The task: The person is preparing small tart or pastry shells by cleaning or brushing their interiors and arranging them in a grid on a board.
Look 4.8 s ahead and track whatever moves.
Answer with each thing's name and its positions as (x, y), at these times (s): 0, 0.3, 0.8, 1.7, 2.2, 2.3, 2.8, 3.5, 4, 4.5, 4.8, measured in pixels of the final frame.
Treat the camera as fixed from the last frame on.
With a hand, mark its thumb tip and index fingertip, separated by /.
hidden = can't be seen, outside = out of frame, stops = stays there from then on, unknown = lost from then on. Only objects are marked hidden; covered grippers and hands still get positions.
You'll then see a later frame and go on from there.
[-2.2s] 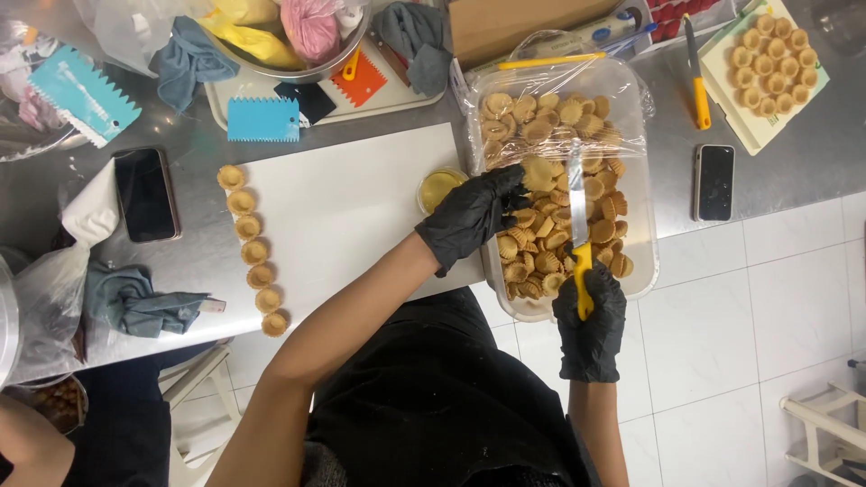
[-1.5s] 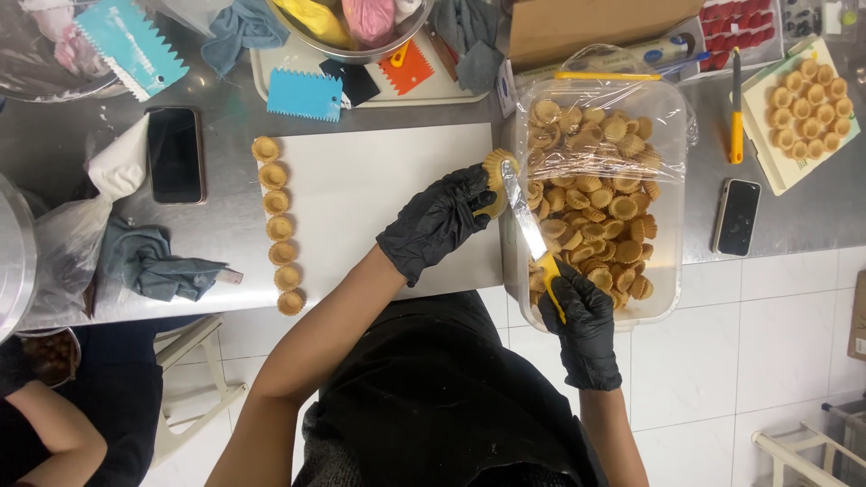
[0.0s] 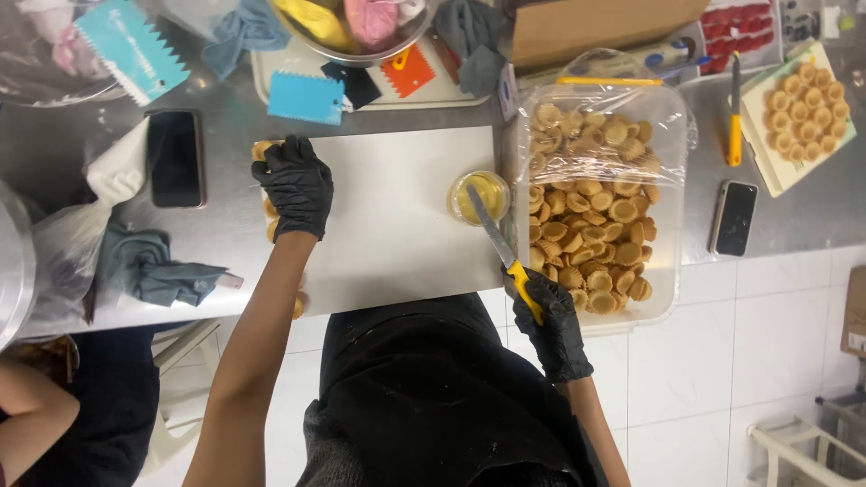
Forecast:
yellow-handled spatula knife: (505, 253) (496, 262) (489, 262) (515, 244) (517, 253) (520, 251) (518, 249) (514, 251) (514, 257) (513, 267) (511, 260)
small tart shell: hidden hidden hidden (442, 191) (488, 200) (487, 201) (480, 215) (331, 145) (340, 145) stops
left hand: (313, 164)/(301, 145) (547, 201)/(553, 199) (580, 213)/(577, 207) (427, 190)/(432, 193) (474, 200)/(477, 204) (474, 201)/(478, 204) (468, 234)/(467, 212) (333, 161)/(329, 151) (562, 215)/(563, 209) (556, 220)/(564, 200) (594, 228)/(603, 222)
right hand: (533, 284)/(514, 274) (513, 296)/(506, 275) (507, 304)/(506, 279) (529, 275)/(524, 255) (516, 304)/(525, 269) (519, 301)/(528, 267) (525, 289)/(530, 258) (524, 283)/(524, 259) (519, 283)/(521, 254) (518, 283)/(519, 266) (517, 282)/(516, 264)

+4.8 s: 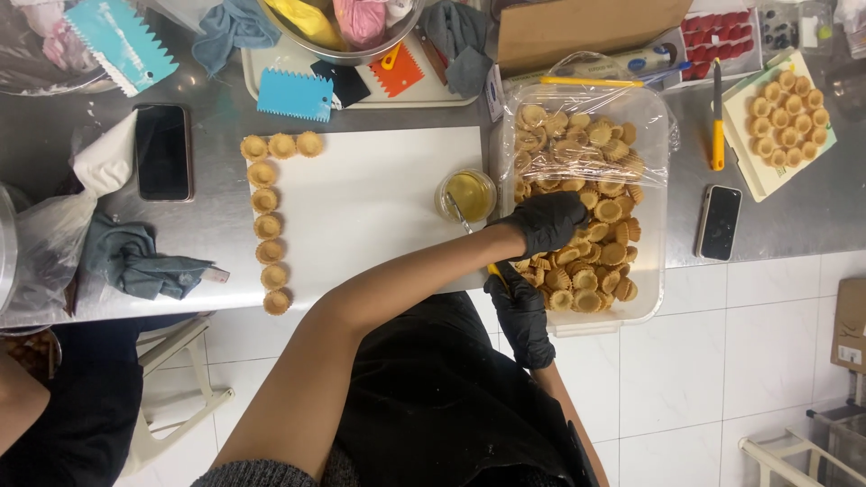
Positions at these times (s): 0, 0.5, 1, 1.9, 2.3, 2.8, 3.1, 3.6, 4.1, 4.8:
yellow-handled spatula knife: (487, 260) (512, 240) (499, 242) (500, 253) (498, 254) (496, 258) (497, 257) (564, 254) (587, 270) (471, 230)
small tart shell: hidden (429, 168) (453, 181) (349, 153) (338, 151) stops
small tart shell: hidden hidden hidden hidden hidden hidden hidden hidden (558, 185) (395, 181)
left hand: (568, 226)/(577, 221) (407, 169)/(420, 163) (441, 187)/(456, 187) (355, 169)/(349, 159) (333, 168)/(335, 160) (321, 168)/(309, 151) (321, 177)/(312, 154) (506, 204)/(503, 202) (546, 201)/(547, 187) (391, 191)/(395, 188)
right hand: (494, 282)/(492, 264) (540, 273)/(525, 258) (509, 291)/(514, 256) (521, 298)/(514, 269) (515, 295)/(510, 267) (516, 296)/(507, 269) (516, 292)/(507, 269) (574, 302)/(564, 277) (586, 313)/(588, 289) (490, 251)/(483, 236)

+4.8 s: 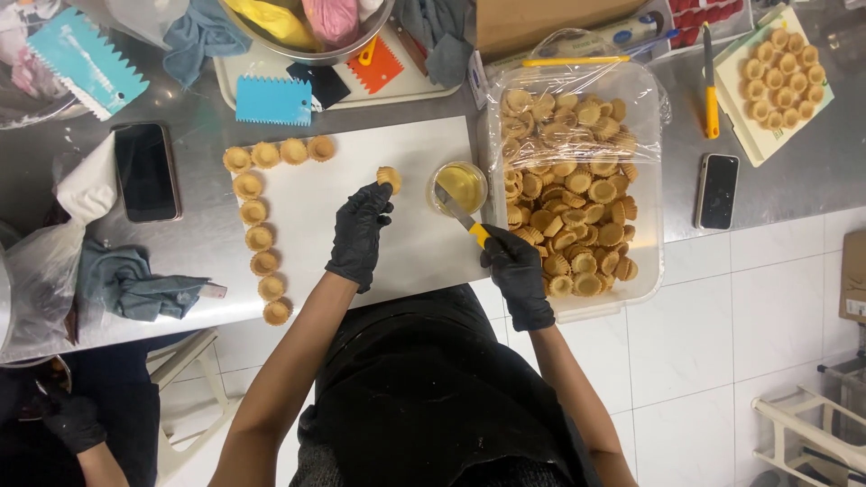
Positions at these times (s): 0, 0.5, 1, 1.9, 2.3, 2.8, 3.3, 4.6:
yellow-handled spatula knife: (470, 223) (501, 236) (490, 243) (492, 238) (489, 240) (474, 243) (479, 259) (503, 232)
small tart shell: (388, 179) (450, 183) (447, 175) (356, 137) (352, 143) stops
left hand: (386, 190)/(389, 186) (441, 187)/(444, 189) (435, 179)/(442, 181) (357, 156)/(356, 134) (357, 156)/(352, 150) (442, 144)/(452, 112) (517, 179)/(516, 172) (424, 181)/(440, 181)
right hand: (490, 244)/(482, 229) (513, 277)/(517, 249) (505, 301)/(502, 273) (500, 281)/(506, 253) (498, 281)/(503, 255) (493, 293)/(489, 254) (483, 286)/(489, 261) (529, 271)/(519, 247)

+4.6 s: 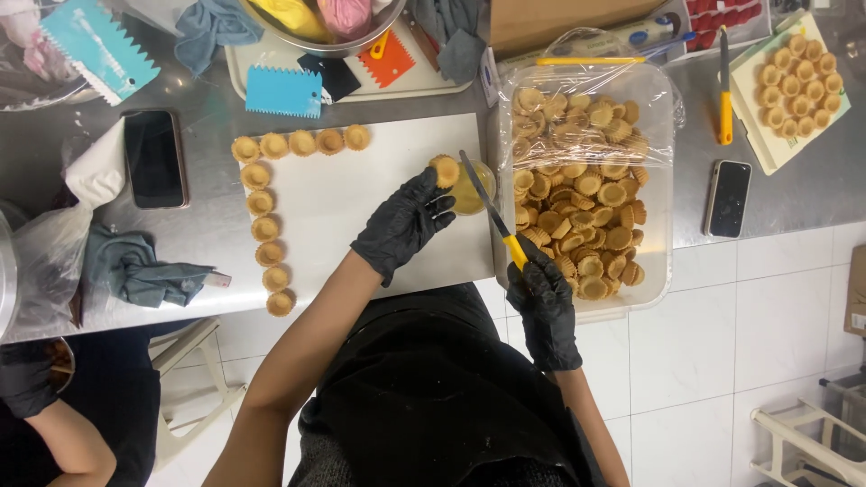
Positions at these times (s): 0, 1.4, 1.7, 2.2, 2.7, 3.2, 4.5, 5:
yellow-handled spatula knife: (503, 229) (486, 227) (485, 236) (504, 245) (497, 244) (503, 242) (493, 231) (478, 234)
small tart shell: (444, 170) (451, 188) (436, 171) (411, 162) (382, 139) stops
left hand: (426, 175)/(441, 176) (437, 191)/(447, 191) (416, 180)/(425, 181) (400, 180)/(403, 172) (382, 158)/(382, 140) (385, 159)/(380, 156) (396, 207)/(406, 201) (399, 203)/(405, 199)
right hand: (528, 268)/(519, 244) (516, 262)/(507, 242) (515, 274)/(509, 254) (539, 274)/(523, 265) (527, 271)/(510, 263) (531, 270)/(512, 260) (513, 265)/(516, 234) (494, 263)/(491, 245)

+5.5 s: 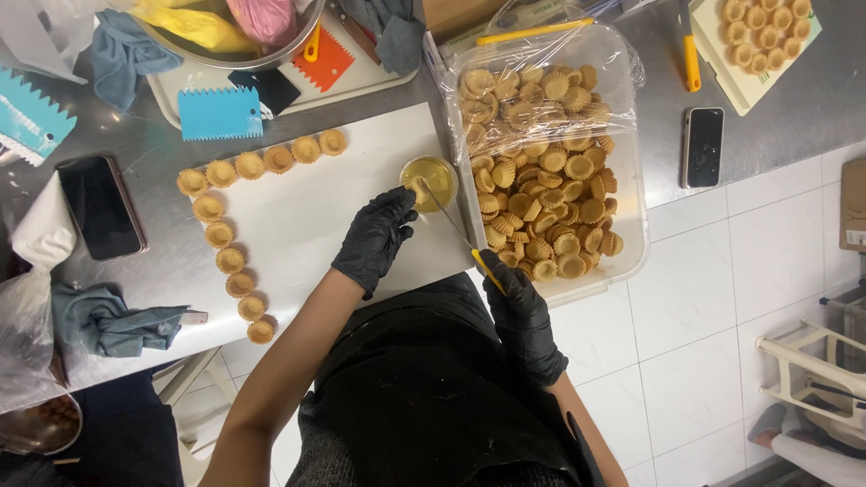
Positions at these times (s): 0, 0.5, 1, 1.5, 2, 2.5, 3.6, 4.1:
yellow-handled spatula knife: (468, 243) (476, 233) (465, 236) (464, 237) (469, 248) (443, 217) (482, 241) (463, 244)
small tart shell: (417, 191) (422, 181) (363, 133) stops
small tart shell: hidden hidden hidden hidden hidden hidden (403, 164) (397, 120)
left hand: (406, 198)/(411, 194) (410, 192)/(414, 187) (362, 154)/(358, 146) (361, 143)/(359, 133) (490, 164)/(492, 148) (544, 253)/(554, 231) (388, 179)/(397, 170) (381, 140)/(389, 124)
right hand: (489, 290)/(487, 257) (493, 279)/(493, 248) (488, 285)/(481, 249) (487, 286)/(482, 248) (493, 295)/(484, 254) (474, 261)/(476, 243) (506, 288)/(504, 258) (486, 289)/(484, 256)

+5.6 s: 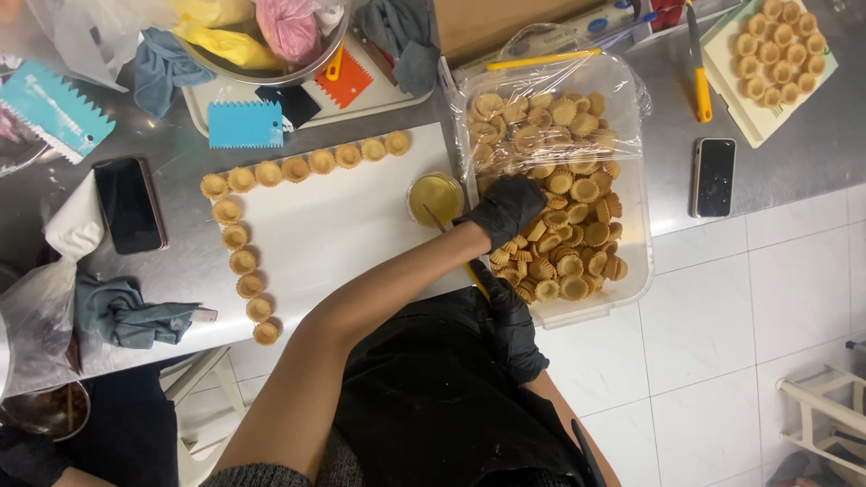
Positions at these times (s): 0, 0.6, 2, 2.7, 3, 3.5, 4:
yellow-handled spatula knife: (467, 265) (454, 235) (456, 240) (452, 245) (442, 235) (439, 227) (437, 225)
small tart shell: hidden (420, 214) (410, 192) (421, 134) stops
left hand: (524, 200)/(524, 196) (415, 232)/(414, 191) (405, 201)/(399, 181) (406, 152)/(415, 150) (393, 125)/(410, 108) (389, 132)/(410, 110) (397, 139)/(417, 136)
right hand: (479, 300)/(481, 269) (482, 261)/(473, 246) (481, 297)/(474, 254) (473, 299)/(467, 255) (457, 280)/(450, 239) (452, 271)/(454, 228) (455, 277)/(457, 235)

